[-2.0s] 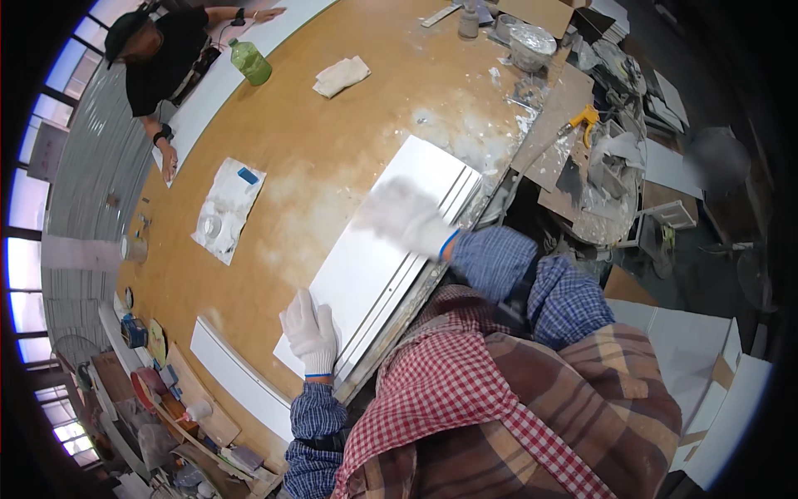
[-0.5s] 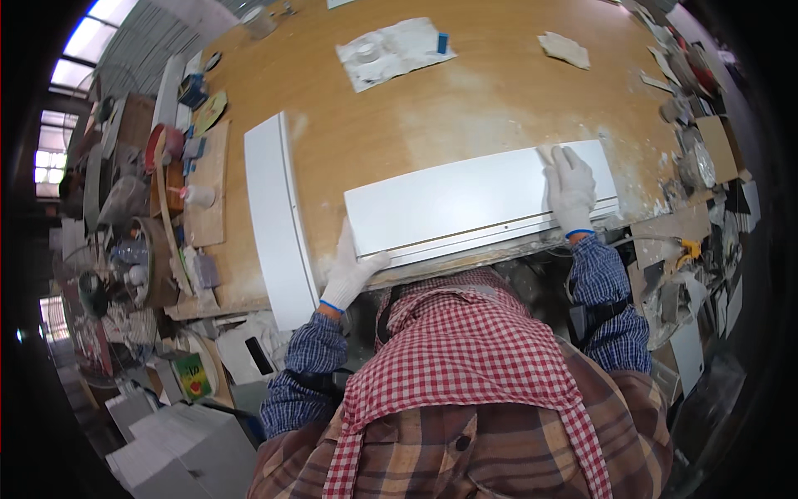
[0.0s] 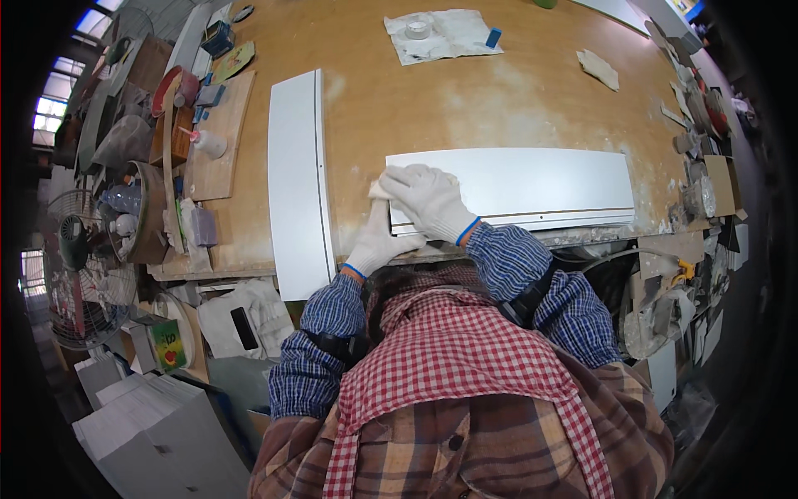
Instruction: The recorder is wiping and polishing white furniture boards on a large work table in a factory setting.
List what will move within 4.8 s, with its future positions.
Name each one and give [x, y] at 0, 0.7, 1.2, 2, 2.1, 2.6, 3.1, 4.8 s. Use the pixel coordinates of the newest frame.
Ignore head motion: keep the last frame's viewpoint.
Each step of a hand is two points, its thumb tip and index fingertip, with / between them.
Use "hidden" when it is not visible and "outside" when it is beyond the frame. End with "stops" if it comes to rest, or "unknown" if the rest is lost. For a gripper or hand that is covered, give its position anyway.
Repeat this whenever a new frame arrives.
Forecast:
beige wiping cloth: [380, 190] [394, 208] [437, 164] [414, 172] [383, 210] [420, 194] [561, 159] [384, 226]
left hand: [420, 242]/[387, 189] [424, 242]/[387, 183] [400, 221]/[382, 188] [420, 248]/[384, 185] [414, 253]/[381, 197] [385, 203]/[365, 178] [403, 212]/[393, 174] [319, 192]/[321, 175]
right hand: [402, 202]/[394, 186] [414, 218]/[403, 210] [449, 181]/[442, 167] [425, 191]/[417, 169] [404, 219]/[388, 201] [426, 215]/[416, 201] [538, 171]/[538, 158] [403, 235]/[398, 223]

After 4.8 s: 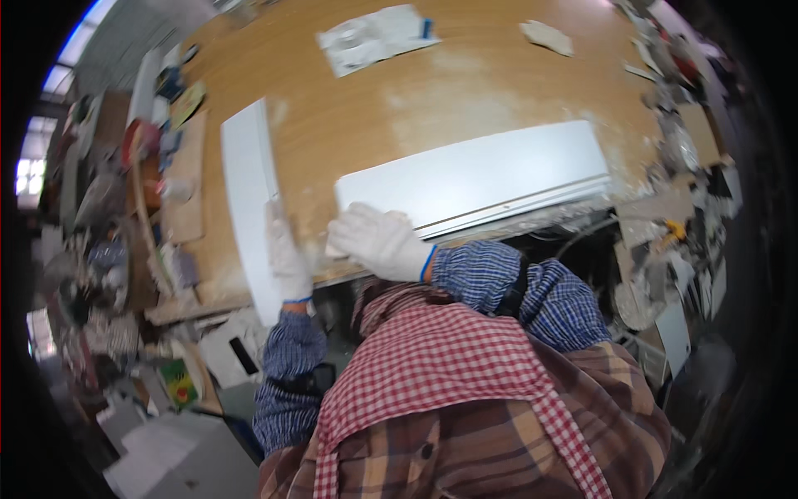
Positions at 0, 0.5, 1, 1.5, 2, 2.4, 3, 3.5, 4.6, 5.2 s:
white grooved board: [480, 177] [480, 177] [485, 187] [479, 195] [479, 191] [349, 184] [242, 229] [250, 215] [282, 168] [282, 168]
beige wiping cloth: [338, 245] [545, 150] [605, 185] [605, 205] [604, 207] [598, 191] [586, 188] [585, 186] [495, 155] [527, 147]
left hand: [277, 221]/[278, 203] [403, 186]/[394, 159] [359, 221]/[342, 197] [321, 259]/[325, 258] [375, 259]/[388, 254] [298, 303]/[312, 288] [272, 321]/[279, 307] [278, 310]/[299, 307] [417, 243]/[403, 183] [418, 243]/[404, 185]
right hand: [358, 249]/[351, 239] [545, 169]/[546, 147] [618, 177]/[619, 171] [620, 189]/[614, 181] [623, 191]/[623, 180] [619, 170]/[619, 157] [605, 164]/[603, 154] [604, 160]/[603, 147] [502, 170]/[500, 152] [526, 159]/[525, 143]

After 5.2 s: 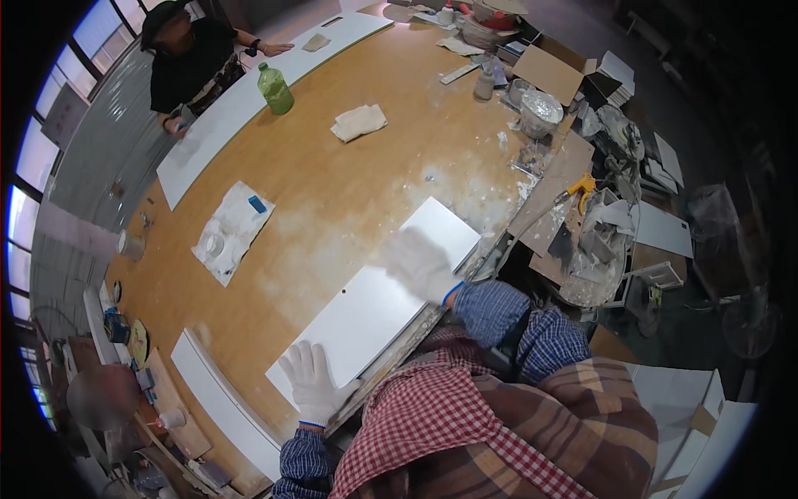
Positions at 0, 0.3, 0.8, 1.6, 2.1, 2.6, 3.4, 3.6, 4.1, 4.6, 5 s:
beige wiping cloth: [393, 252] [358, 292] [357, 306] [397, 238] [415, 232] [491, 229] [479, 238] [468, 253] [478, 246] [501, 230] [398, 250]
right hand: [399, 262]/[389, 250] [370, 302]/[358, 287] [372, 302]/[358, 287] [400, 258]/[393, 244] [413, 250]/[414, 232] [491, 234]/[484, 215] [483, 258]/[477, 240] [477, 273]/[471, 253] [485, 268]/[475, 244] [510, 240]/[504, 226] [408, 271]/[394, 256]

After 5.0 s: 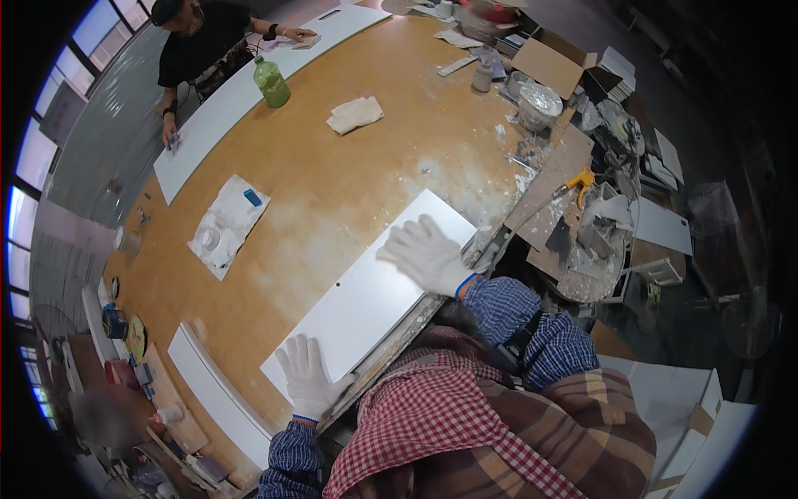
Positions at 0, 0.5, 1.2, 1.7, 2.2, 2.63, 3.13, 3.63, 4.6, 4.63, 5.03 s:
beige wiping cloth: [391, 246] [356, 278] [363, 262] [289, 410] [385, 254] [289, 393] [297, 370] [390, 235] [326, 427] [327, 423] [310, 357]
left hand: [352, 377]/[310, 343] [358, 378]/[320, 349] [326, 398]/[286, 387] [342, 391]/[305, 382] [343, 387]/[295, 374] [343, 388]/[301, 374] [308, 390]/[284, 374] [305, 399]/[283, 383] [329, 395]/[284, 376] [329, 396]/[281, 375] [339, 383]/[283, 346]
right hand: [402, 267]/[388, 252] [363, 292]/[352, 277] [360, 274]/[349, 255] [297, 405]/[284, 393] [383, 257]/[383, 242] [298, 391]/[285, 389] [312, 375]/[298, 367] [388, 247]/[384, 230] [340, 422]/[319, 421] [341, 417]/[318, 415] [325, 363]/[312, 356]

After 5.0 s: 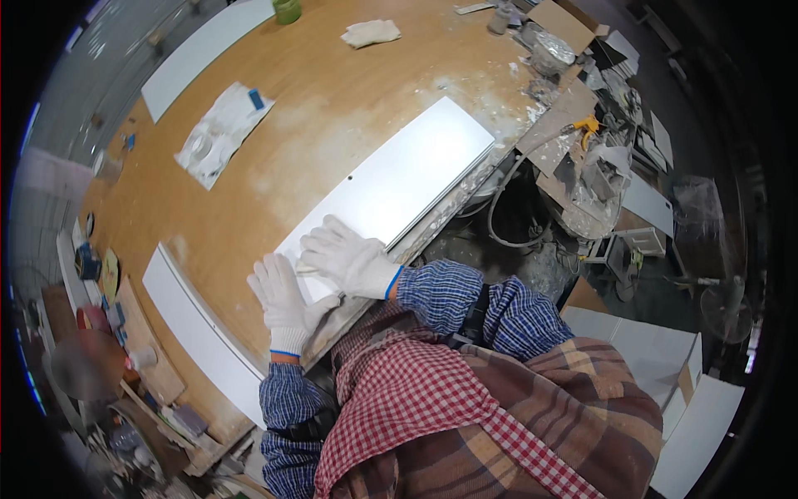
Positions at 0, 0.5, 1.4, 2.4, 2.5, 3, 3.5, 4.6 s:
white grooved board: [389, 196] [389, 196] [379, 229] [382, 225] [381, 223] [381, 225] [384, 214] [389, 220]
beige wiping cloth: [309, 263] [468, 119] [382, 255] [391, 216] [394, 201] [395, 202] [324, 251] [481, 160]
left hand: [337, 299]/[276, 254] [340, 300]/[285, 264] [317, 330]/[320, 299] [319, 328]/[321, 296] [319, 328]/[321, 296] [319, 328]/[321, 297] [313, 330]/[310, 301] [318, 332]/[323, 309]
right hand: [326, 270]/[311, 261] [470, 128]/[465, 107] [409, 256]/[395, 252] [392, 233]/[397, 213] [393, 224]/[399, 202] [396, 216]/[402, 203] [335, 269]/[326, 257] [479, 179]/[472, 167]

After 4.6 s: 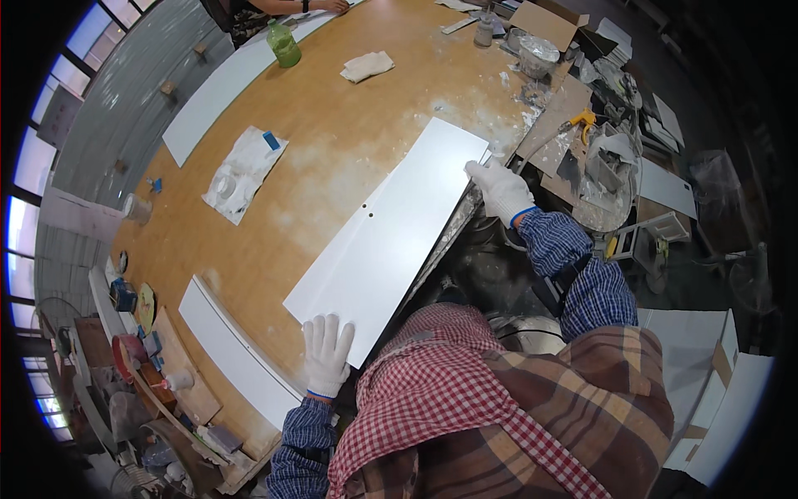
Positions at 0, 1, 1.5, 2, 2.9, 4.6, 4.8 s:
white grooved board: [401, 242] [402, 241] [401, 240] [347, 222] [385, 248] [383, 243] [380, 241]
beige wiping cloth: [478, 172] [466, 180] [499, 150] [515, 218] [450, 142] [460, 140] [482, 129]
left hand: [344, 351]/[347, 328] [344, 351]/[348, 328] [343, 352]/[346, 328] [291, 322]/[307, 314] [289, 323]/[306, 322] [299, 334]/[302, 325] [294, 343]/[297, 335]
right hand: [479, 191]/[471, 180] [477, 209]/[463, 192] [495, 163]/[488, 151] [516, 188]/[519, 174] [436, 154]/[430, 146] [447, 147]/[445, 140] [476, 116]/[479, 101]

